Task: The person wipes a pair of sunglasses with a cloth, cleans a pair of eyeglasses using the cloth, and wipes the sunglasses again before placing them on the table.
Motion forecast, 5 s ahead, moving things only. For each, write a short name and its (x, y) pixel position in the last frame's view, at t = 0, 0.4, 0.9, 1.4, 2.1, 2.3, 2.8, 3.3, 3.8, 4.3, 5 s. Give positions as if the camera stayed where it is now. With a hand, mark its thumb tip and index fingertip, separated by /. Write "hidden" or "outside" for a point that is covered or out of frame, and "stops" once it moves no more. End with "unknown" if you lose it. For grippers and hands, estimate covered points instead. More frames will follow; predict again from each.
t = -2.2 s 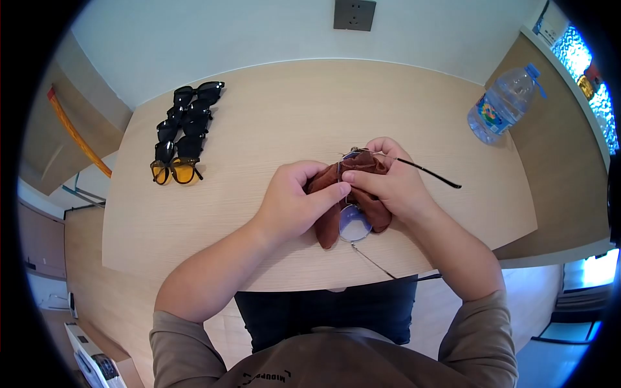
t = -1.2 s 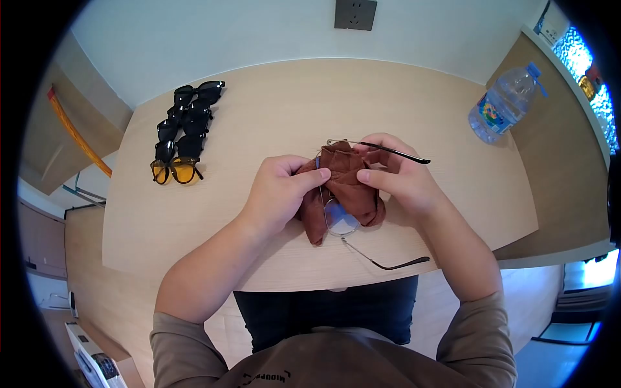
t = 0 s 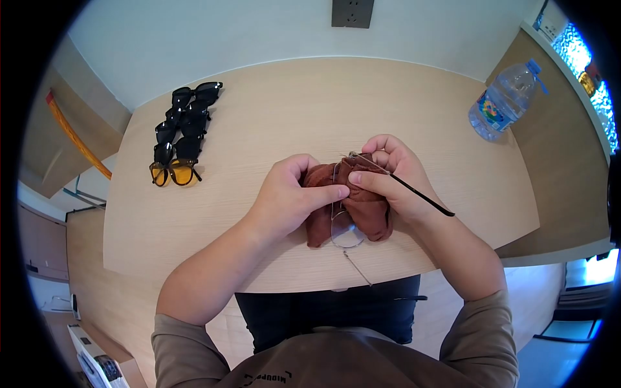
thin metal-framed clear eyeglasses: (341, 202) (335, 219) (320, 196) (312, 201) (312, 198) (305, 195) (317, 199) (315, 195) (314, 198) (302, 179) (299, 146)
brown cleaning cloth: (349, 199) (348, 214) (352, 198) (332, 226) (331, 225) (336, 228) (333, 223) (338, 224) (332, 226) (343, 210) (362, 162)
left hand: (342, 186)/(330, 178) (338, 183)/(343, 162) (298, 146)/(295, 140) (295, 140)/(294, 142) (293, 140)/(295, 143) (283, 133)/(282, 137) (301, 142)/(302, 146) (294, 141)/(295, 140) (300, 140)/(301, 142) (266, 126)/(267, 125) (254, 117)/(249, 119)
right hand: (355, 174)/(363, 150) (346, 192)/(348, 167) (368, 174)/(365, 158) (341, 219)/(345, 196) (334, 220)/(331, 185) (337, 225)/(330, 189) (332, 224)/(328, 181) (345, 225)/(329, 188) (329, 223)/(322, 184) (343, 184)/(341, 159) (365, 157)/(380, 126)

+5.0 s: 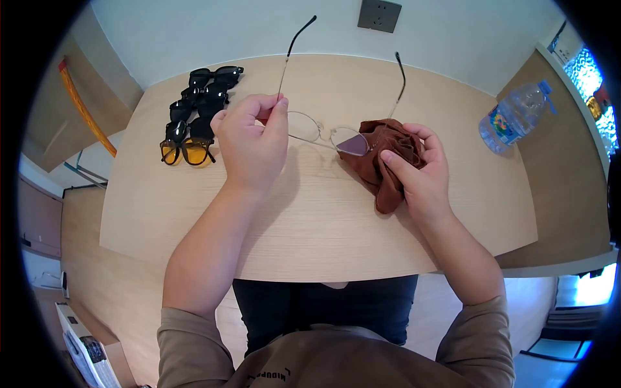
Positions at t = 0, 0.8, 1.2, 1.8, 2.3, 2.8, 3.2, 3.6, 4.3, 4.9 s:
thin metal-framed clear eyeglasses: (326, 136) (353, 146) (345, 143) (318, 130) (329, 143) (328, 146) (331, 146) (337, 141) (348, 153) (345, 141)
brown cleaning cloth: (384, 158) (400, 157) (395, 163) (383, 164) (390, 159) (401, 157) (413, 150) (452, 134) (442, 130) (442, 130)
left hand: (284, 101)/(277, 103) (305, 116)/(293, 86) (368, 178)/(360, 130) (342, 148)/(342, 123) (347, 170)/(349, 140) (346, 172)/(344, 150) (345, 175)/(347, 152) (346, 174)/(351, 151) (348, 189)/(351, 170) (349, 179)/(351, 152)
right hand: (389, 153)/(404, 126) (413, 148)/(426, 125) (410, 150)/(417, 127) (396, 158)/(404, 128) (403, 146)/(414, 124) (416, 138)/(416, 119) (433, 125)/(431, 113) (465, 111)/(468, 103) (443, 130)/(436, 106) (408, 158)/(400, 137)

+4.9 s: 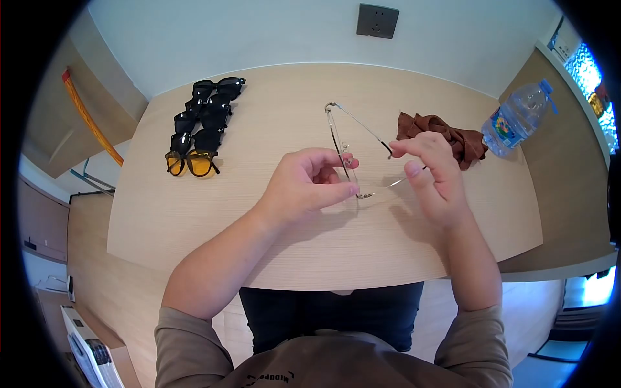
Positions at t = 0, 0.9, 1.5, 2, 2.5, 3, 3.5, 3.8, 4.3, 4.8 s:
thin metal-framed clear eyeglasses: (344, 152) (338, 153) (343, 156) (350, 152) (375, 139) (257, 57) (223, 74) stops
black-framed yellow-lens sunglasses: (187, 163) (187, 163) (187, 163) (187, 163) (187, 163) (187, 163) (187, 163) (187, 163) (187, 162) (215, 141)
left hand: (348, 189)/(350, 163) (350, 185)/(348, 149) (354, 190)/(350, 155) (364, 189)/(357, 164) (373, 241)/(348, 228) (368, 266)/(353, 250) (371, 246)/(383, 227) (362, 252)/(373, 236) (362, 272)/(361, 261) (362, 272)/(353, 257)
right hand: (405, 168)/(398, 147) (406, 169)/(412, 138) (377, 195)/(376, 145) (377, 184)/(370, 149) (389, 154)/(387, 137) (270, 57)/(267, 48) (233, 71)/(227, 65) (241, 64)/(240, 57) (190, 180)/(174, 149) (229, 140)/(201, 132)

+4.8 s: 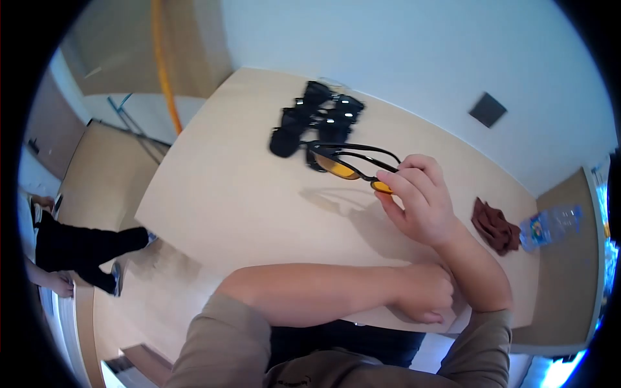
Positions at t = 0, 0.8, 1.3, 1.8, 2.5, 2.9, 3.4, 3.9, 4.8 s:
black-framed yellow-lens sunglasses: (361, 175) (426, 227) (427, 223) (434, 217) (441, 221) (451, 226) (458, 246) (462, 249) (454, 246)
left hand: (436, 320)/(431, 307) (424, 211)/(424, 205) (416, 213)/(418, 208) (419, 194)/(416, 188) (428, 213)/(427, 207) (443, 242)/(443, 235) (437, 291)/(451, 290) (436, 291)/(449, 283) (435, 293)/(455, 232)
right hand: (390, 188)/(383, 174) (452, 250)/(452, 242) (443, 249)/(448, 251) (451, 246)/(457, 242) (467, 220)/(470, 215) (490, 211)/(487, 208) (495, 225)/(496, 218) (496, 221)/(495, 215) (498, 227)/(500, 222)

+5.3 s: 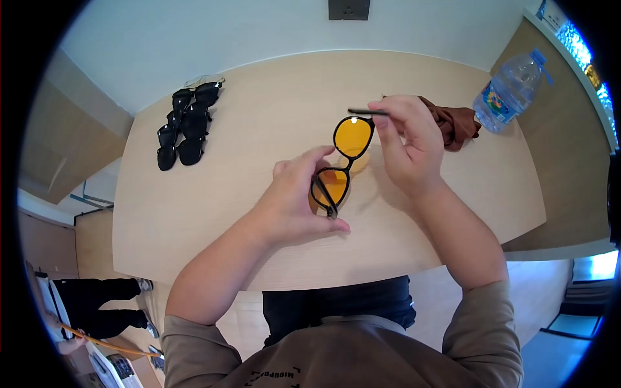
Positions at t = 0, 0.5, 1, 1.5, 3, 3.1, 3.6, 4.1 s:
black-framed yellow-lens sunglasses: (345, 164) (363, 161) (359, 166) (355, 168) (344, 164) (342, 164) (347, 163) (336, 127)
left hand: (345, 232)/(330, 150) (337, 225)/(342, 206) (337, 221)/(338, 209) (334, 220)/(339, 214) (329, 221)/(334, 223) (329, 221)/(334, 222) (330, 221)/(334, 207) (289, 155)/(288, 149)
right hand: (378, 118)/(374, 107) (384, 104)/(380, 98) (379, 107)/(376, 103) (376, 107)/(372, 105) (362, 122)/(361, 121) (362, 122)/(360, 120) (364, 122)/(363, 120) (383, 113)/(386, 111)

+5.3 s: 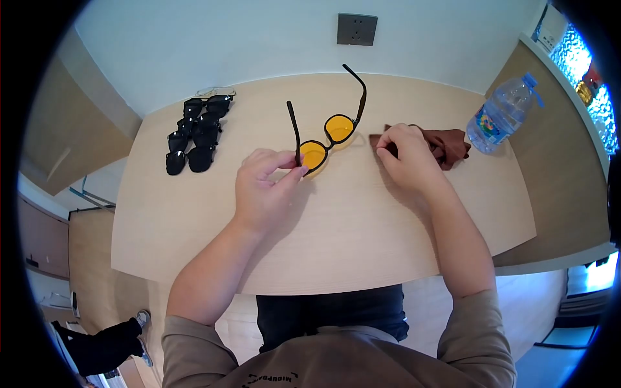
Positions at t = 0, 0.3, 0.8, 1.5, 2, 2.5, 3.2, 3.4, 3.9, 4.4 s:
brown cleaning cloth: (434, 146) (376, 154) (382, 156) (366, 161) (315, 172) (331, 177) (335, 175) (334, 173) (340, 172) (328, 176)
black-framed yellow-lens sunglasses: (327, 145) (327, 147) (324, 154) (324, 146) (318, 156) stops
left hand: (299, 170)/(299, 159) (316, 179)/(314, 169) (317, 189)/(317, 183) (323, 197)/(322, 192) (321, 195)/(324, 183) (320, 197)/(330, 182) (323, 197)/(334, 184) (325, 198)/(336, 186) (323, 200)/(334, 187) (326, 198)/(325, 185)
right hand: (383, 150)/(385, 147) (365, 147)/(365, 140) (408, 124)/(414, 114) (376, 138)/(381, 137) (359, 190)/(354, 181) (367, 167)/(380, 124) (372, 160)/(383, 124) (375, 158)/(385, 122) (383, 152)/(392, 120) (369, 164)/(376, 129)

